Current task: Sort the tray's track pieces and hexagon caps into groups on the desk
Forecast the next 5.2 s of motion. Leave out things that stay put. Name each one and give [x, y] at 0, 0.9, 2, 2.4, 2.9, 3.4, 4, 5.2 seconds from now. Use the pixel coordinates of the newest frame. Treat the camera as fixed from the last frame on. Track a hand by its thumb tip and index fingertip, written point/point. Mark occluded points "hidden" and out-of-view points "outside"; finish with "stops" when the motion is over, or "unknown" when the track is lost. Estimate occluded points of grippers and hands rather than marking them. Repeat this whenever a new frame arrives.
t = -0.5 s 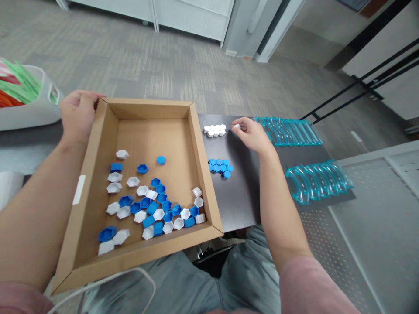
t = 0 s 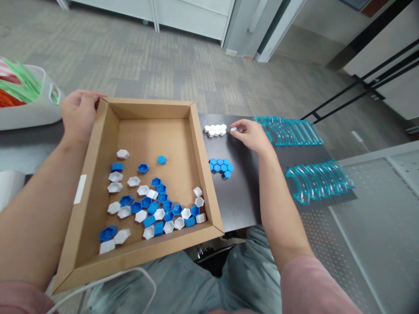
blue hexagon cap: [177, 209] [177, 209] [177, 209] [175, 208] [172, 206] [182, 166] [219, 133] [211, 155]
left hand: [97, 100]/[104, 98] [97, 99]/[103, 99] [96, 97]/[104, 97] [99, 91]/[102, 97] [97, 97]/[104, 96] [96, 98]/[105, 97] [96, 99]/[102, 98] [104, 106]/[108, 99]
right hand: [231, 133]/[230, 129] [227, 135]/[231, 128] [182, 176]/[187, 179] [168, 226]/[181, 222] [176, 205]/[175, 208] [184, 174]/[190, 170] [211, 135]/[219, 131] [213, 155]/[211, 152]

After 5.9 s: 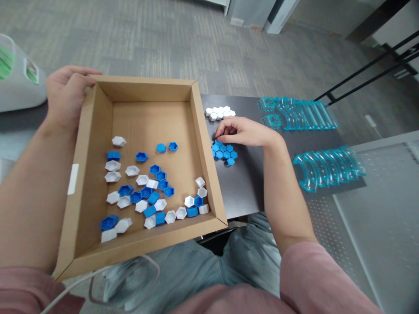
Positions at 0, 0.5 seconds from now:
right hand: [218, 142]/[218, 139] [172, 161]/[174, 156]

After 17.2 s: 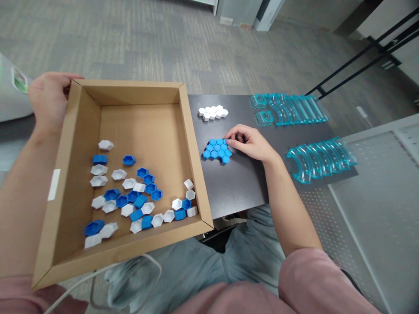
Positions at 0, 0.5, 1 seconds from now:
right hand: [226, 143]/[226, 141] [225, 142]/[226, 140] [227, 127]/[231, 131]

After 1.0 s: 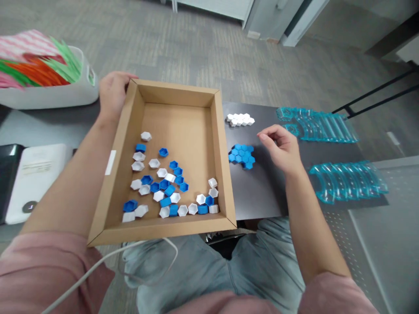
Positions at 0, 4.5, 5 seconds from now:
blue hexagon cap: [163, 152] [255, 153] hidden
right hand: [259, 134]/[259, 138] [258, 149]/[261, 152] [177, 147]/[176, 146]

